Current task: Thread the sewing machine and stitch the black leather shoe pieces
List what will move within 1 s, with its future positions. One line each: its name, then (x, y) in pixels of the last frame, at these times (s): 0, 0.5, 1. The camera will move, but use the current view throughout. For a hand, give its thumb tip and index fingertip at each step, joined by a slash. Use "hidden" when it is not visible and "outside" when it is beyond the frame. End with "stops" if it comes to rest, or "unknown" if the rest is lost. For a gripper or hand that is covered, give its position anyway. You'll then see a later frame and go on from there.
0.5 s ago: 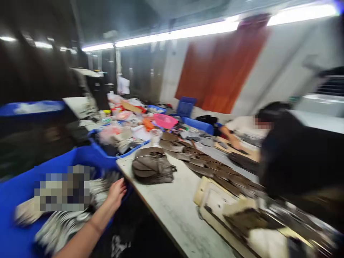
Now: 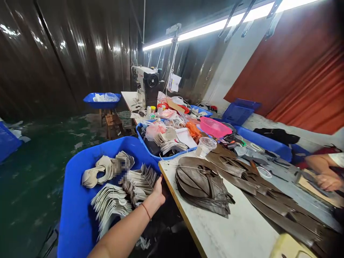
small black bobbin drawer: (164, 189) (157, 192) (153, 192)
left hand: (162, 174)/(170, 179) (141, 181)/(154, 185) (140, 182)/(153, 185)

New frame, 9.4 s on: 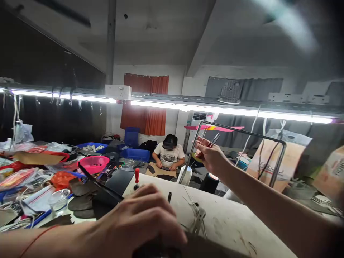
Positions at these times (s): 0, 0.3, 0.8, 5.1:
red and black thread snips: (214, 140) (241, 162) hidden outside
left hand: (188, 250)/(201, 233) (222, 144)/(221, 144) (197, 126)/(206, 126) (229, 130)/(232, 140)
right hand: (193, 137)/(195, 140) (218, 153)/(210, 158) (216, 151)/(212, 158) (299, 123)/(291, 114)

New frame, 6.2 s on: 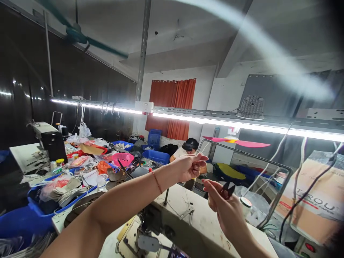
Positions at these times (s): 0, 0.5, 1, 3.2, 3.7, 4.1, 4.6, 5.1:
red and black thread snips: (227, 191) (223, 191) (222, 171) (144, 238) (145, 219) (144, 224) (141, 234) (142, 238)
left hand: (204, 152)/(206, 159) (214, 167)/(211, 167) (201, 155)/(206, 155) (95, 220)/(96, 221) (84, 234)/(86, 233) (118, 227)/(121, 224) (142, 215)/(146, 207) (143, 218)/(143, 218)
right hand: (206, 179)/(203, 181) (202, 183)/(203, 185) (203, 166)/(202, 168) (138, 240)/(147, 238) (140, 215)/(148, 219) (140, 220)/(145, 222) (139, 225)/(142, 223) (140, 228)/(142, 230)

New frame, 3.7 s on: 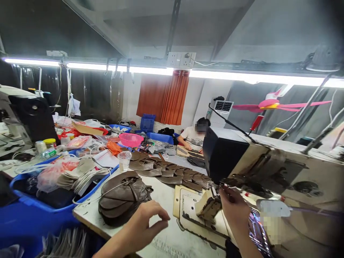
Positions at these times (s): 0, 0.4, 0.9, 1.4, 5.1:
red and black thread snips: (224, 190) (228, 196) (237, 207) (240, 211) (209, 240)
left hand: (166, 224)/(168, 223) (198, 205)/(198, 201) (216, 187)/(218, 178) (223, 189)/(221, 189) (215, 242)/(214, 253)
right hand: (220, 187)/(223, 190) (222, 193)/(224, 194) (228, 198)/(226, 195) (230, 201)/(230, 202) (210, 239)/(208, 245)

